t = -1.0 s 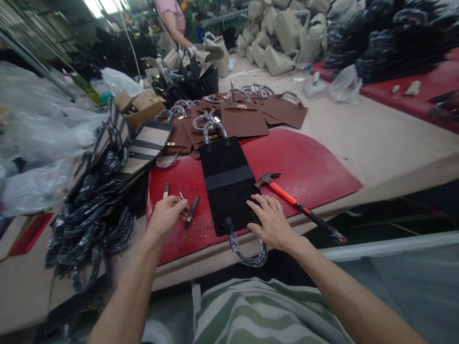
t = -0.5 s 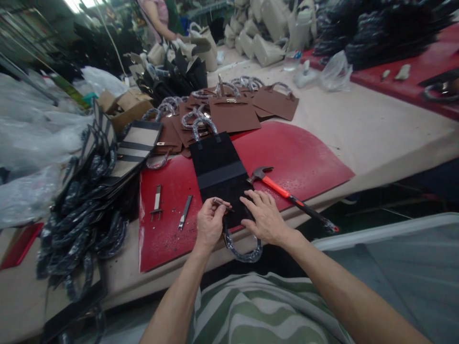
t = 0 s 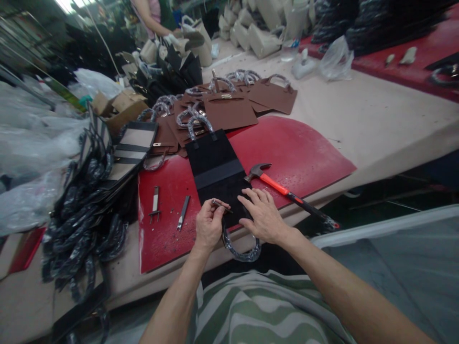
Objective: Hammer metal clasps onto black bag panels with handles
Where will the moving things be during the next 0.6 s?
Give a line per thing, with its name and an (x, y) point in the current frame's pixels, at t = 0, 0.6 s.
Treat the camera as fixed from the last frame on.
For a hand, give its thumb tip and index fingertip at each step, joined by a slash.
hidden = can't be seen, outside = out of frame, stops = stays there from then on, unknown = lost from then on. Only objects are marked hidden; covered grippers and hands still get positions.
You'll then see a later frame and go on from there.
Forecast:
thin round metal punch: (221, 204) (228, 210)
left hand: (222, 206)/(224, 205) (231, 211)/(235, 209)
right hand: (242, 220)/(239, 198) (284, 196)/(289, 194)

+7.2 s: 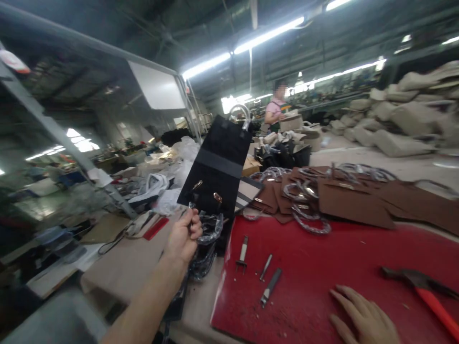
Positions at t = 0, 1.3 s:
left hand: (192, 211)/(195, 212) outside
right hand: (335, 310)/(330, 291) outside/(380, 334)

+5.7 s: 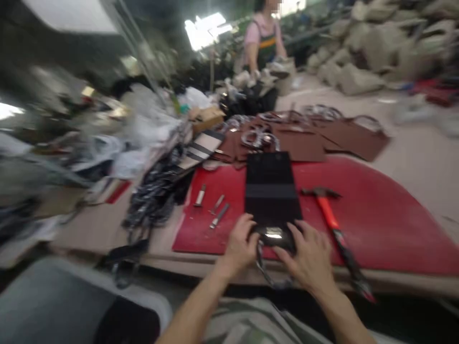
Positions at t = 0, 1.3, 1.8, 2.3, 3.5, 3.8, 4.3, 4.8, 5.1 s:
two-pronged metal punch: (200, 197) (200, 197) (204, 194) (210, 199) (246, 206) (247, 207) (250, 212) (247, 211) (248, 220)
left hand: (251, 228)/(252, 218) (198, 214)/(199, 213) (207, 200)/(201, 203) (214, 206)/(212, 205) (250, 224)/(249, 222) (251, 225)/(250, 223) (253, 228)/(252, 225) (254, 224)/(252, 222) (254, 229)/(255, 226)
right hand: (265, 232)/(272, 216) (275, 242)/(276, 225) (274, 241)/(276, 225) (274, 244)/(276, 226) stops

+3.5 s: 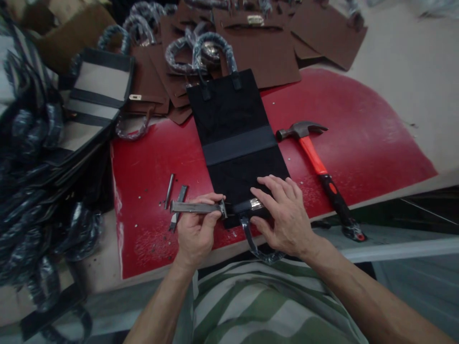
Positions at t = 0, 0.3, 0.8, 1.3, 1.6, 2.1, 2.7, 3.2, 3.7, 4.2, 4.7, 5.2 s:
black bag panel with handles and metal clasp: (240, 147) (240, 147) (240, 148) (240, 147) (240, 149) (238, 150) (244, 154) (248, 167) stops
two-pronged metal punch: (197, 207) (201, 209) (209, 218) (204, 217) (211, 229) (217, 227) (214, 226) (218, 238) (211, 241) (187, 260) (189, 263) (196, 262)
left hand: (218, 209)/(215, 206) (219, 210)/(217, 207) (224, 213)/(221, 209) (224, 209)/(220, 204) (226, 213)/(225, 209) (228, 215)/(231, 209) (226, 213)/(230, 206) (234, 223)/(238, 215) (230, 221)/(233, 213) (220, 230)/(221, 224) (224, 234)/(225, 228) (227, 235)/(229, 229)
right hand: (253, 216)/(251, 191) (253, 217)/(251, 191) (254, 217)/(252, 191) (254, 217)/(252, 192) (254, 218)/(251, 194) (254, 219)/(252, 195) (288, 245)/(296, 223) (278, 248)/(267, 247) (247, 240)/(241, 230) (251, 251)/(247, 265) stops

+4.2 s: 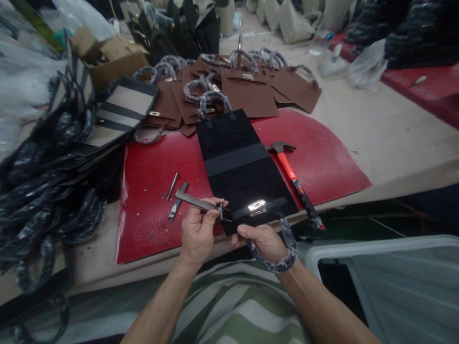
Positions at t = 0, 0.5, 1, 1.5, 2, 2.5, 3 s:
two-pronged metal punch: (199, 203) (201, 205) (203, 206) (203, 203) (208, 196) (223, 202) (230, 199)
left hand: (216, 207)/(217, 205) (218, 211)/(219, 208) (221, 212)/(222, 209) (220, 210)/(222, 206) (220, 206)/(224, 202) (228, 213)/(231, 207) (232, 212)/(235, 207)
right hand: (237, 226)/(234, 242) (236, 227)/(233, 243) (237, 227)/(233, 242) (236, 228)/(235, 242) (235, 221)/(232, 235) (258, 256)/(253, 257) (300, 196)/(303, 190)

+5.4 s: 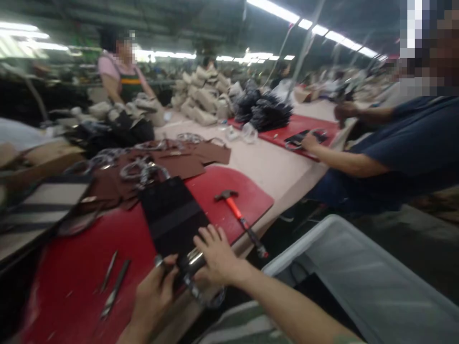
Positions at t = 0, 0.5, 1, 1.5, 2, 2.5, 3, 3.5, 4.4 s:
black bag panel with handles and metal clasp: (177, 222) (173, 226) (172, 233) (169, 235) (171, 233) (172, 232) (171, 230) (169, 231) (166, 230)
two-pronged metal punch: (165, 265) (139, 273) (150, 256) (166, 253) (168, 254) (172, 253) (176, 248) (176, 246) (190, 244)
left hand: (180, 262)/(181, 254) (155, 272)/(159, 265) (163, 257)/(167, 251) (179, 256)/(183, 250) (183, 255)/(184, 251) (188, 256)/(189, 251) (190, 254)/(192, 248) (189, 250)/(192, 244) (196, 253)/(199, 243)
right hand: (189, 286)/(192, 242) (200, 272)/(200, 243) (203, 287)/(217, 262) (202, 266)/(202, 263) (199, 272)/(199, 272) (200, 271)/(200, 271) (202, 273)/(204, 275) (202, 267)/(203, 273) (226, 247)/(225, 250)

